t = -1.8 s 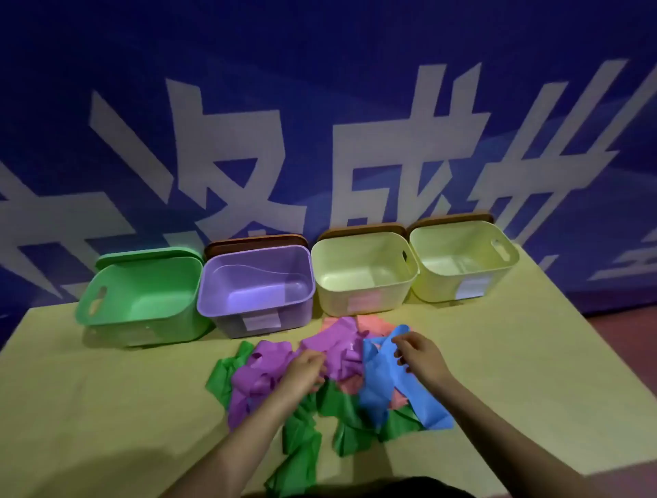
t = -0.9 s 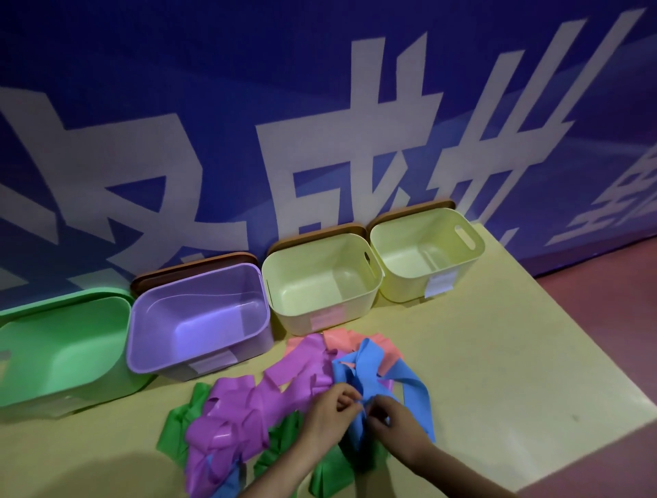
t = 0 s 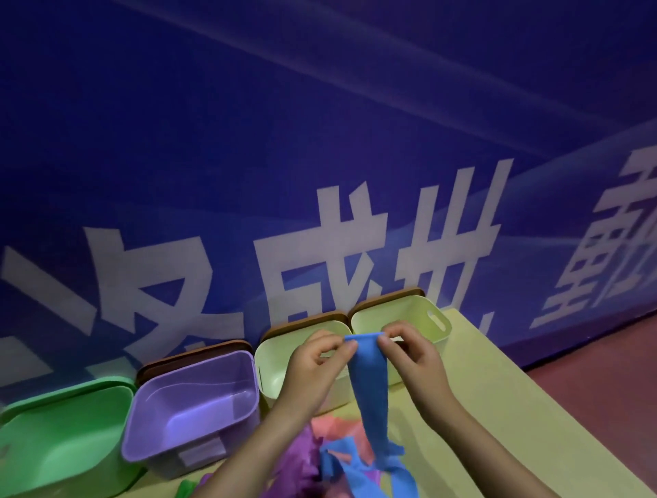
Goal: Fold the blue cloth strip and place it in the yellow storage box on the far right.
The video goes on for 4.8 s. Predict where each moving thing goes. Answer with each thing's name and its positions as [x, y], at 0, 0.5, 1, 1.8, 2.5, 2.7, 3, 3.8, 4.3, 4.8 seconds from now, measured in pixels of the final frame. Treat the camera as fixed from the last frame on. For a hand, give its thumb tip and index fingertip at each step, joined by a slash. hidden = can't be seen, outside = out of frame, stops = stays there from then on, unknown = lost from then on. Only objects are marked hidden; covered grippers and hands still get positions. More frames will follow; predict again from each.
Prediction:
blue cloth strip: [372, 395] [377, 370] [364, 363] [201, 443] [118, 439] [133, 432] [160, 444] [149, 472] [160, 458] [142, 485]
left hand: [358, 340]/[358, 357] [341, 317]/[347, 324] [323, 332]/[342, 338] [172, 379]/[182, 379] [46, 379]/[56, 377] [59, 374]/[80, 366] [97, 363]/[123, 355] [160, 409]/[177, 408] [168, 408]/[194, 408] [152, 410]/[188, 407]
right hand: [376, 338]/[376, 347] [365, 346]/[384, 359] [340, 320]/[360, 340] [185, 395]/[190, 420] [173, 480]/[187, 495] [203, 474]/[205, 488] outside [187, 388]/[189, 402] [200, 389]/[180, 387] [193, 404]/[168, 406]

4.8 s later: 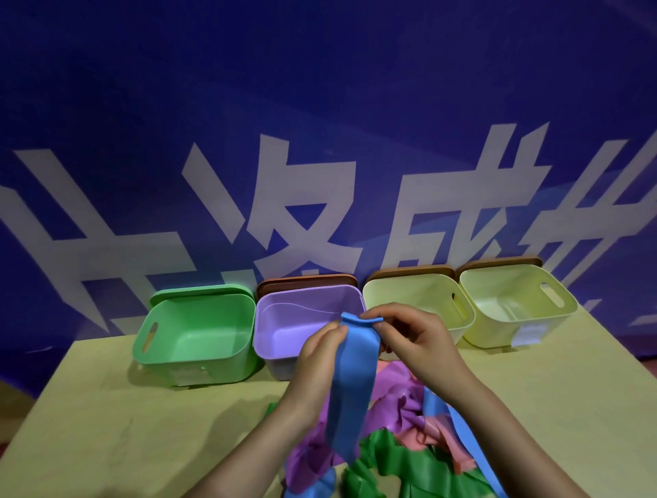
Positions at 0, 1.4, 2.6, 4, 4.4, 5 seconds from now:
blue cloth strip: [353, 380] [367, 387] [303, 397] [461, 383] [516, 402] [512, 389]
left hand: [349, 319]/[360, 324] [366, 325]/[371, 338] [301, 358]/[307, 363] [434, 340]/[451, 347] [492, 347]/[500, 368] [501, 347]/[494, 344]
right hand: [376, 322]/[361, 318] [373, 334]/[377, 344] [310, 365]/[296, 357] [455, 354]/[463, 354] [509, 346]/[511, 348] [519, 349]/[502, 341]

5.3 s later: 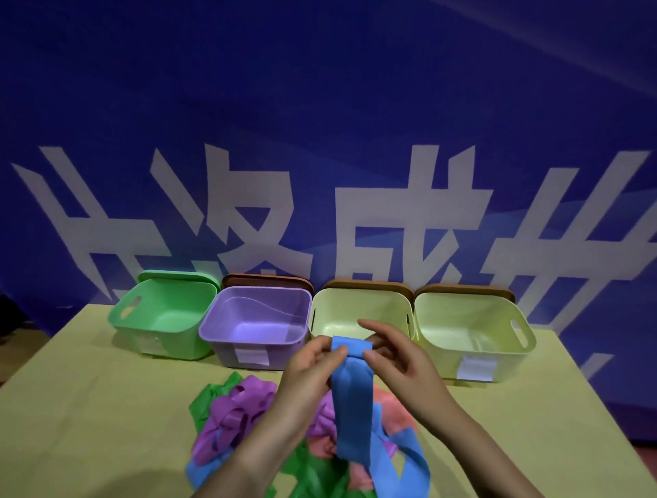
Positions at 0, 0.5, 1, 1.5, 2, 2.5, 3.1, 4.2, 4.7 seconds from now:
blue cloth strip: [353, 392] [366, 394] [364, 373] [369, 384] [352, 391] [352, 374] [367, 355] [369, 377] [375, 376]
left hand: [342, 350]/[348, 349] [364, 344]/[350, 360] [368, 342]/[366, 351] [378, 346]/[358, 356] [367, 344]/[362, 355] [342, 336]/[365, 349] [365, 341]/[368, 332] [363, 327]/[346, 348] [378, 341]/[383, 348]
right hand: [359, 349]/[355, 328] [376, 351]/[371, 355] [380, 354]/[370, 340] [378, 351]/[381, 360] [363, 349]/[363, 347] [367, 345]/[355, 336] [374, 330]/[366, 331] [371, 330]/[374, 337] [387, 337]/[383, 331]

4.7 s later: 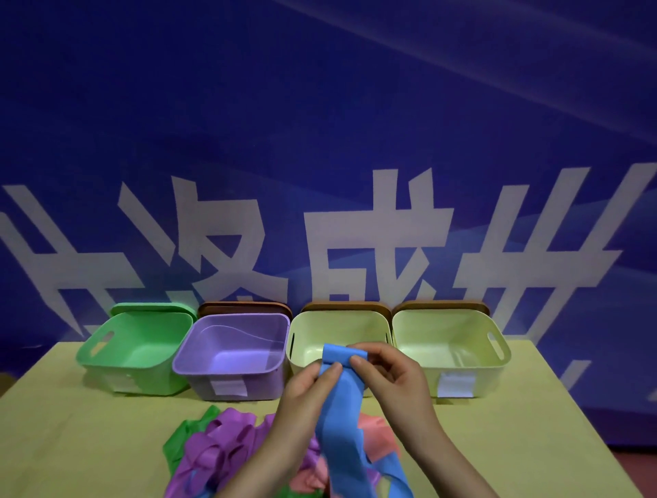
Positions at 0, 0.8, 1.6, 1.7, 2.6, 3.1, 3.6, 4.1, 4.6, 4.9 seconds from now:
blue cloth strip: [341, 402] [331, 416] [335, 402] [336, 406] [350, 395] [346, 414] [348, 407] [343, 398] [334, 403] [337, 401]
left hand: [344, 365]/[350, 372] [329, 374]/[341, 373] [337, 367]/[348, 377] [342, 369]/[351, 370] [349, 395]/[362, 389] [343, 371]/[358, 389] [350, 386]/[362, 392] [338, 376]/[355, 375] [334, 362]/[352, 365] [329, 359]/[348, 362]
right hand: [352, 360]/[346, 355] [352, 380]/[334, 367] [341, 375]/[352, 385] [343, 375]/[350, 382] [364, 361]/[365, 365] [366, 367]/[359, 354] [366, 360]/[364, 362] [356, 372]/[347, 353] [356, 377]/[335, 365] [354, 365]/[343, 346]

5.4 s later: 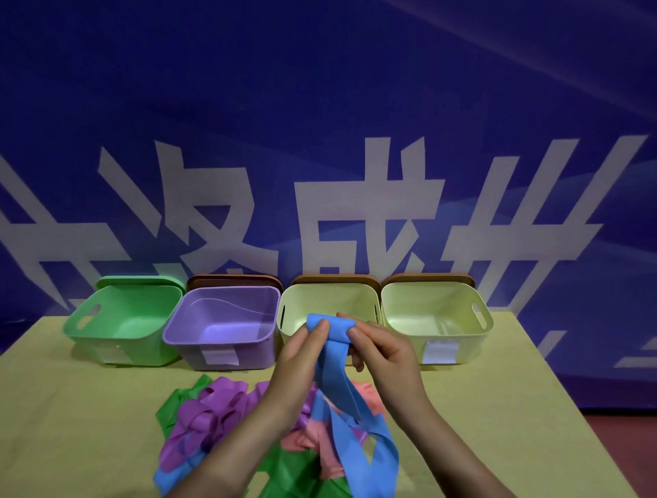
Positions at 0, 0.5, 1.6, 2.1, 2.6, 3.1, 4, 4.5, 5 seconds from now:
blue cloth strip: [333, 354] [329, 364] [322, 364] [326, 363] [329, 357] [328, 357] [342, 353] [336, 354] [331, 346]
left hand: [335, 315]/[344, 321] [327, 333]/[341, 338] [323, 333]/[330, 337] [321, 331]/[356, 346] [330, 351]/[336, 361] [322, 341]/[340, 357] [330, 356]/[335, 375] [327, 335]/[346, 338] [334, 329]/[336, 341]
right hand: [352, 332]/[338, 325] [340, 343]/[339, 350] [339, 336]/[330, 322] [350, 336]/[341, 331] [340, 340]/[342, 332] [335, 340]/[334, 348] [351, 332]/[349, 327] [352, 345]/[335, 322] [331, 336]/[332, 337]

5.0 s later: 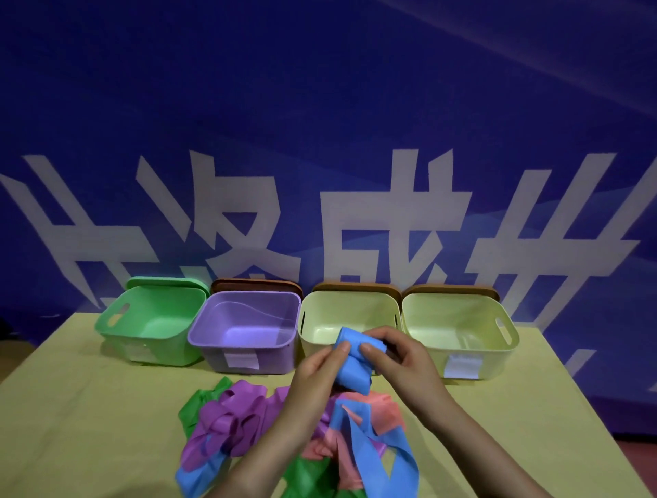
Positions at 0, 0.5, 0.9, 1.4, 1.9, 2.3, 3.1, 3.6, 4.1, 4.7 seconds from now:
blue cloth strip: [357, 357] [353, 357] [357, 358] [355, 356] [369, 364] [372, 357] [397, 341] [422, 320] [420, 320] [408, 340]
left hand: [361, 341]/[362, 352] [343, 359]/[353, 363] [345, 367]/[354, 361] [341, 357]/[354, 350] [353, 359]/[360, 344] [369, 362]/[375, 358] [394, 338]/[402, 338] [420, 316]/[422, 324] [404, 312]/[401, 298] [402, 311]/[401, 300]
right hand: [357, 347]/[358, 349] [362, 357]/[351, 341] [367, 361]/[352, 343] [369, 363]/[358, 348] [372, 370]/[372, 362] [375, 367]/[377, 362] [394, 343]/[395, 344] [420, 325]/[416, 320] [426, 321]/[430, 323] [410, 334]/[411, 346]

